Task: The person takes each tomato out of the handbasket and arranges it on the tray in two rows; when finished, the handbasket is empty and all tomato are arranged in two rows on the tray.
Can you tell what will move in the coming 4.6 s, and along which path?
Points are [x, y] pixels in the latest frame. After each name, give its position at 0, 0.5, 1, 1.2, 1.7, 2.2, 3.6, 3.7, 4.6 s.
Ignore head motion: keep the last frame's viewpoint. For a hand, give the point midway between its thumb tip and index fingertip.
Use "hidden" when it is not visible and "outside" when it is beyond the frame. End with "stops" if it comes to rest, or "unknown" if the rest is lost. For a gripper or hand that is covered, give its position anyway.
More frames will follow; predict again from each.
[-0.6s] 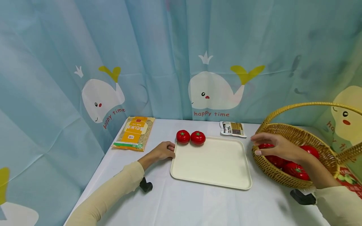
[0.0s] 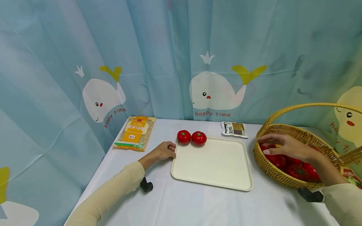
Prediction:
red tomato: [268, 146] [270, 144] [272, 144] stops
right hand: [269, 146] [274, 140] [277, 136] [278, 133] [280, 134] [279, 134] [282, 134] [282, 134] [278, 140]

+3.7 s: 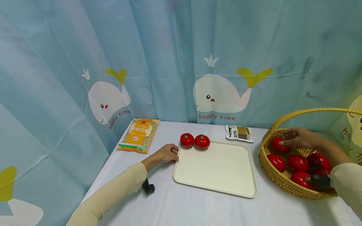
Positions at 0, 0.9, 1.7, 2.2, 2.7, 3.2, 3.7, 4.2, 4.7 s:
red tomato: [280, 145] [278, 147] [279, 141] [282, 138] [284, 138] [286, 139] [287, 141] [285, 146] [277, 150]
right hand: [290, 139] [285, 145] [284, 140] [288, 137] [290, 137] [294, 137] [297, 140] [292, 145] [284, 149]

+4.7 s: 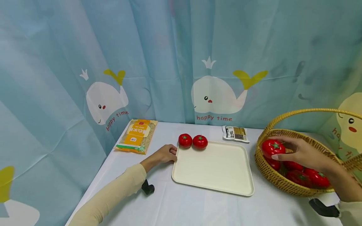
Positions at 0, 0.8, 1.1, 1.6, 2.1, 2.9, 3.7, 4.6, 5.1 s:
red tomato: [273, 149] [250, 149] [244, 149] [234, 149] [228, 148] [221, 144] [216, 144] stops
right hand: [279, 148] [256, 147] [249, 147] [239, 148] [233, 147] [226, 141] [223, 141] [224, 142] [228, 141]

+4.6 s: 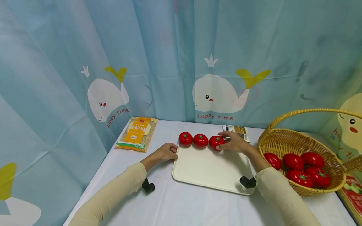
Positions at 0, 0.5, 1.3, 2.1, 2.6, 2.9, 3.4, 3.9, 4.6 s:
red tomato: [272, 161] [272, 161] [272, 161] [272, 161] [272, 161] [274, 160] [273, 148] stops
right hand: [225, 141] [229, 140] [255, 143] [276, 156] [285, 149] [280, 156] [284, 148] [288, 138] [282, 137]

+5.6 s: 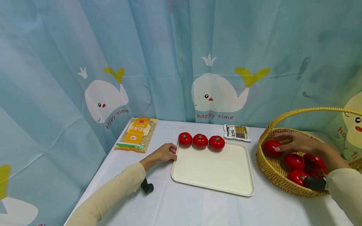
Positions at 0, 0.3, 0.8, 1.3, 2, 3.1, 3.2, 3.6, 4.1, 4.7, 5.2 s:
red tomato: [273, 148] [273, 148] [273, 148] [273, 147] [277, 141] [285, 144] [284, 145] [277, 150] [265, 153] [251, 157] [247, 159]
right hand: [282, 143] [281, 145] [280, 146] [279, 146] [285, 140] [295, 142] [293, 144] [284, 148] [271, 147] [257, 156] [251, 157]

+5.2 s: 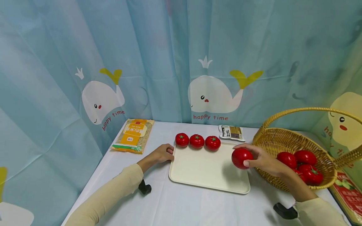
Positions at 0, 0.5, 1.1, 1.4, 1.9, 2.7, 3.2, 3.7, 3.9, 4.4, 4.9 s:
red tomato: [242, 158] [240, 156] [237, 158] [237, 158] [233, 154] [230, 151] [230, 150] [230, 148] stops
right hand: [246, 155] [243, 148] [240, 158] [239, 157] [236, 150] [233, 147] [233, 147] [235, 146] stops

